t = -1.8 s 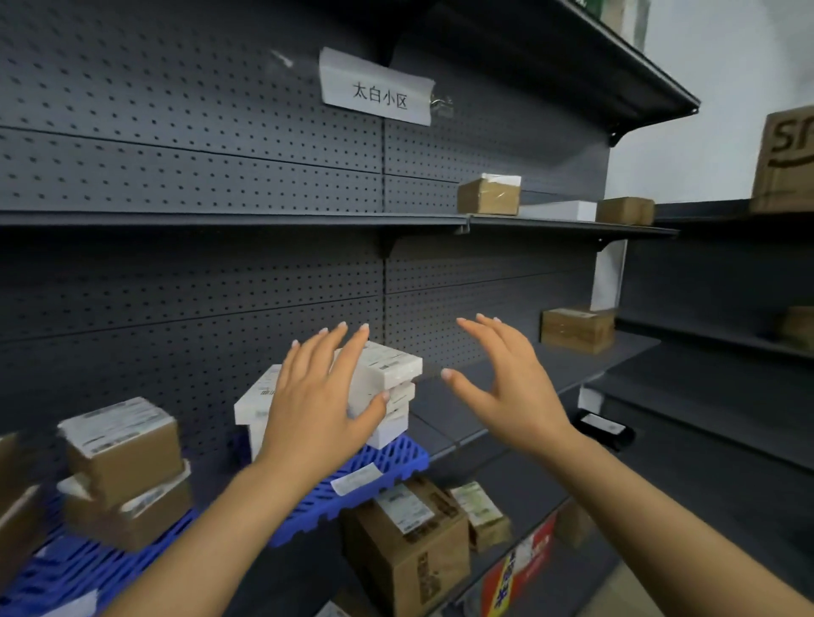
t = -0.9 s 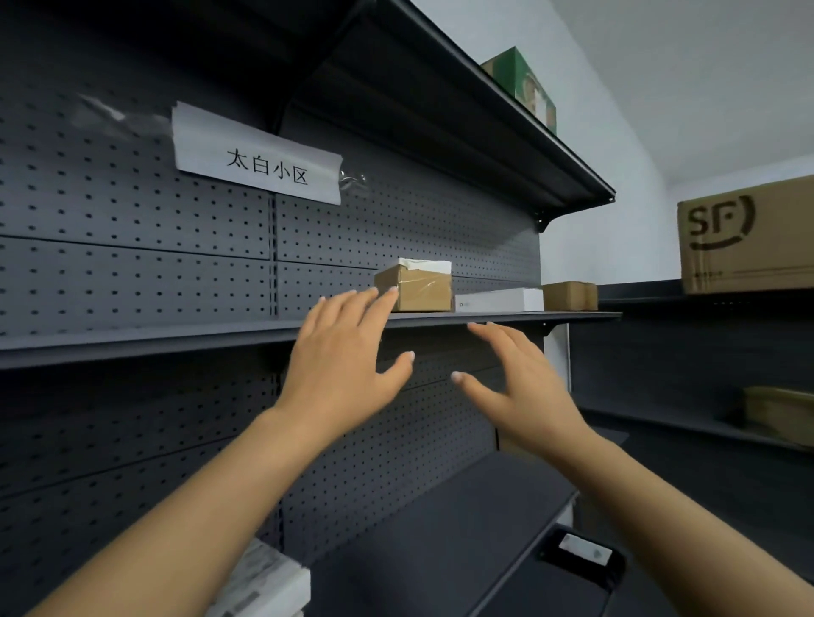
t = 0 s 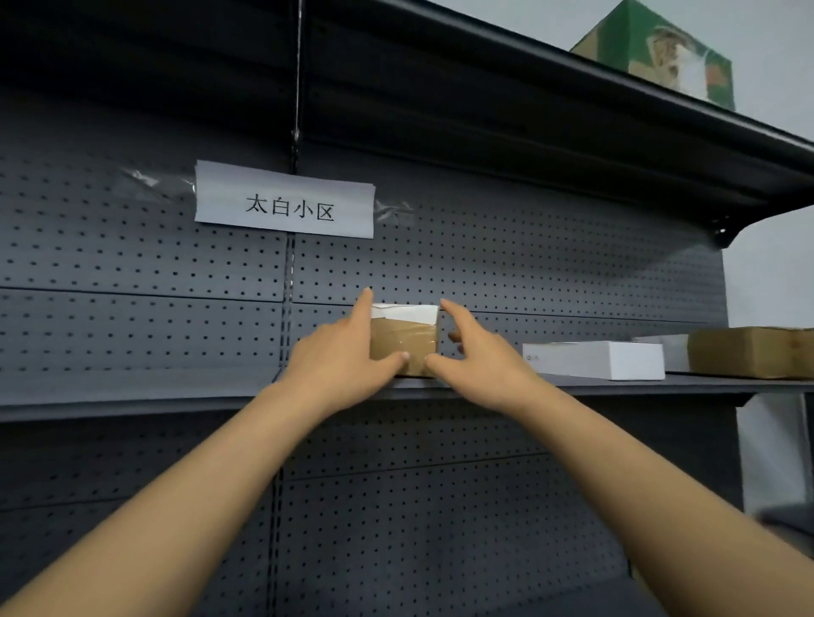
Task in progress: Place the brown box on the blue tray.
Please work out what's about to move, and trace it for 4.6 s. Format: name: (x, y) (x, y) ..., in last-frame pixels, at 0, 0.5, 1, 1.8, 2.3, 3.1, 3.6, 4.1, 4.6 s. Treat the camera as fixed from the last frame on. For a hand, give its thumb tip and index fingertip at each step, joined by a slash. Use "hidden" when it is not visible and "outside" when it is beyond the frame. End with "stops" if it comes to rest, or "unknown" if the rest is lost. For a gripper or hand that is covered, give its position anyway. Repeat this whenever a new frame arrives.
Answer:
small brown box with white label on top: (403, 338) (416, 329) (327, 332) hidden outside outside outside outside outside
left hand: (409, 348)/(372, 278) (424, 368)/(403, 282) (267, 481)/(188, 416) unknown
right hand: (423, 353)/(441, 292) (424, 375)/(466, 289) (293, 550)/(349, 389) unknown

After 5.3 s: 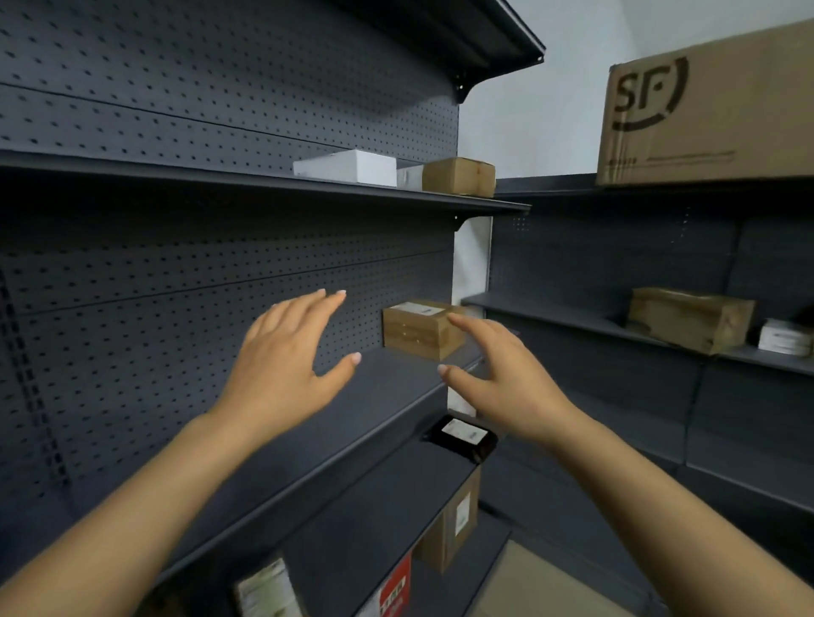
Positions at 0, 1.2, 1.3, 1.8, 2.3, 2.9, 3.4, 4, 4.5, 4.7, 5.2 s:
long white box: (346, 168) (318, 179) (315, 179) (344, 191) (371, 266) (331, 410) outside outside outside outside outside
left hand: (359, 353)/(340, 290) (366, 221)/(339, 175) (365, 216)/(339, 168) (391, 221)/(368, 165) (407, 284)/(385, 219) (395, 435)/(348, 382) outside unknown
right hand: (439, 361)/(446, 303) (347, 167)/(364, 141) (348, 170)/(361, 154) (404, 218)/(415, 168) (452, 300)/(447, 244) (438, 447)/(413, 375) outside/(281, 569) outside outside outside unknown

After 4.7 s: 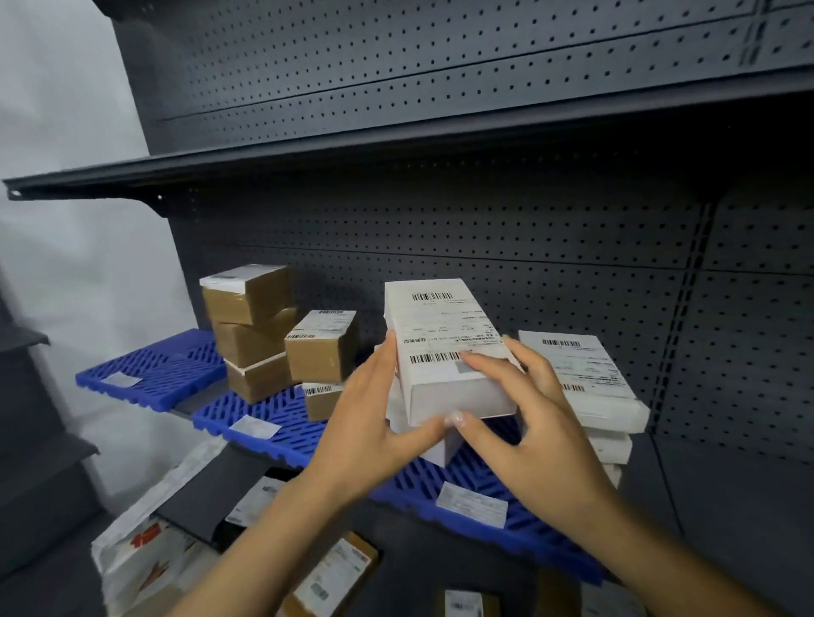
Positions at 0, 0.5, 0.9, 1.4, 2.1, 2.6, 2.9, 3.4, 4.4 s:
long white box: (445, 349) (423, 333) (430, 339) stops
left hand: (460, 410)/(428, 321) (409, 366)/(406, 305) (403, 374)/(399, 318) (340, 456)/(347, 382) outside/(236, 603) outside/(190, 557) (170, 572)/(197, 529) (188, 580)/(204, 546) (205, 613)/(218, 574)
right hand: (453, 421)/(455, 363) (398, 368)/(402, 327) (396, 374)/(411, 328) (382, 486)/(400, 414) outside outside/(287, 566) (232, 601)/(268, 560) (254, 573)/(306, 570) (283, 590)/(336, 573)

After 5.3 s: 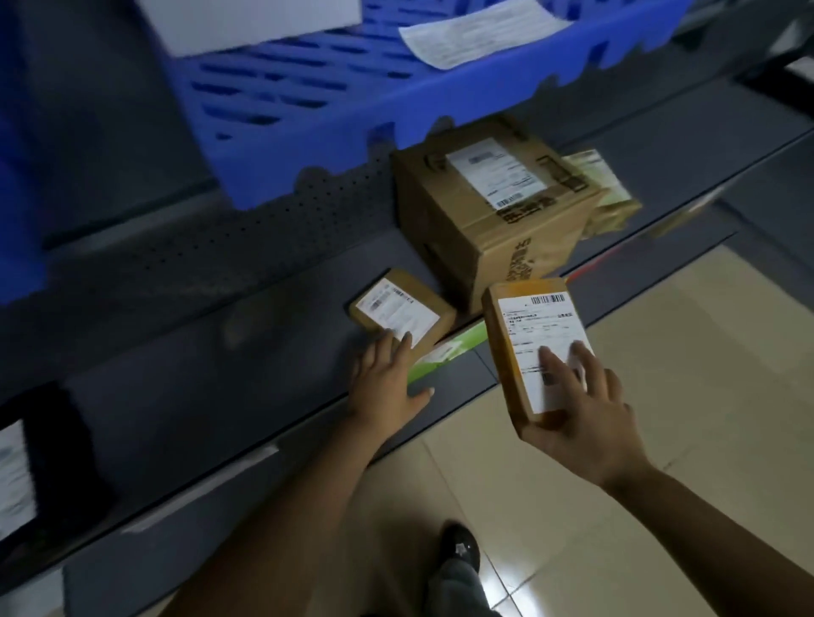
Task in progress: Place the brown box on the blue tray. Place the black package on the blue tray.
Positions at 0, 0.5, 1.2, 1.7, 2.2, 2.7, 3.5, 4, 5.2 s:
orange-taped flat box: (538, 351) (572, 356) (525, 463) hidden hidden hidden hidden hidden hidden
flat brown cardboard box: (402, 313) (401, 309) (360, 443) hidden hidden hidden hidden hidden hidden
black package with large label: (45, 471) (45, 471) (45, 471) (45, 471) (45, 471) (45, 471) (45, 471) (45, 471) (28, 483)
left hand: (431, 385)/(405, 329) (409, 376)/(413, 327) (345, 534)/(362, 470) unknown
right hand: (515, 424)/(547, 343) (548, 411)/(584, 347) (485, 570)/(541, 464) unknown

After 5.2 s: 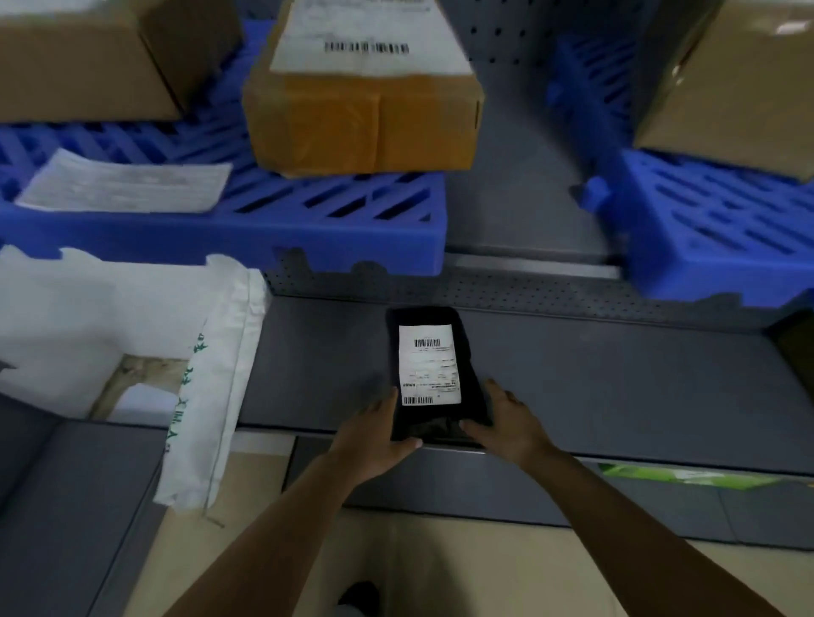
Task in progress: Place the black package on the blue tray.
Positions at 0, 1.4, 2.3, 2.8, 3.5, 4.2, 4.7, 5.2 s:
black package with large label: (434, 373) outside hidden hidden outside hidden hidden hidden
left hand: (422, 437)/(394, 379) outside unknown
right hand: (460, 419)/(483, 371) outside unknown

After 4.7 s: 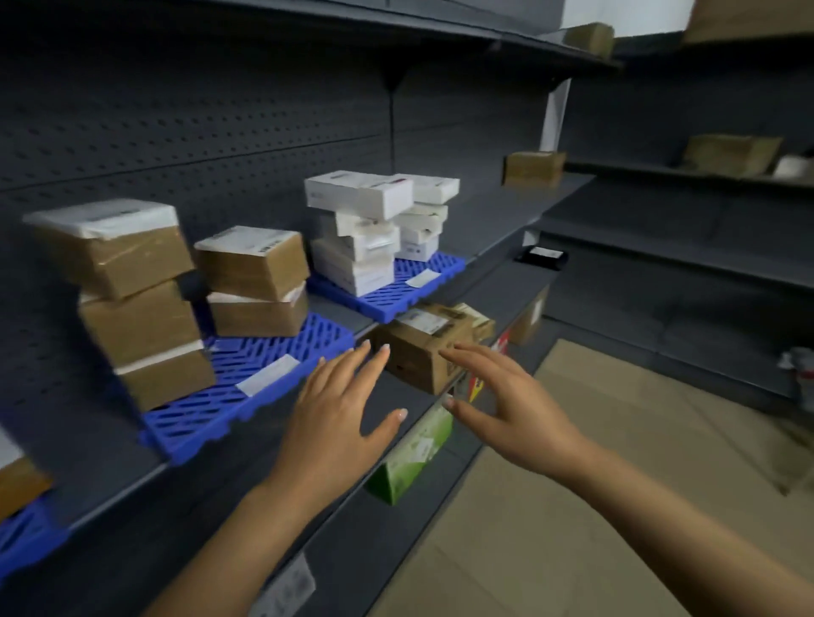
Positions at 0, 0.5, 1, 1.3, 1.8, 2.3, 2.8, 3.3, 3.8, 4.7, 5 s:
black package with loose plastic corners: (543, 257) (543, 257) (543, 257) (543, 257) (543, 257) (543, 257) (543, 257) (543, 257) (543, 256) (573, 236) (590, 216)
left hand: (406, 407)/(387, 339) (559, 348)/(545, 307) (603, 269)/(594, 242) (648, 248)/(641, 223) (669, 227)/(655, 216) (628, 213)/(617, 205) (607, 209)/(589, 210) (593, 218)/(576, 221) (582, 234)/(565, 237) (599, 226)/(578, 222) (612, 212)/(589, 200)
right hand: (442, 399)/(435, 345) (583, 354)/(576, 317) (627, 277)/(627, 253) (671, 256)/(669, 236) (697, 228)/(693, 214) (651, 211)/(647, 200) (617, 213)/(611, 205) (589, 222)/(580, 219) (563, 250)/(558, 244) (604, 225)/(589, 215) (629, 201)/(612, 194)

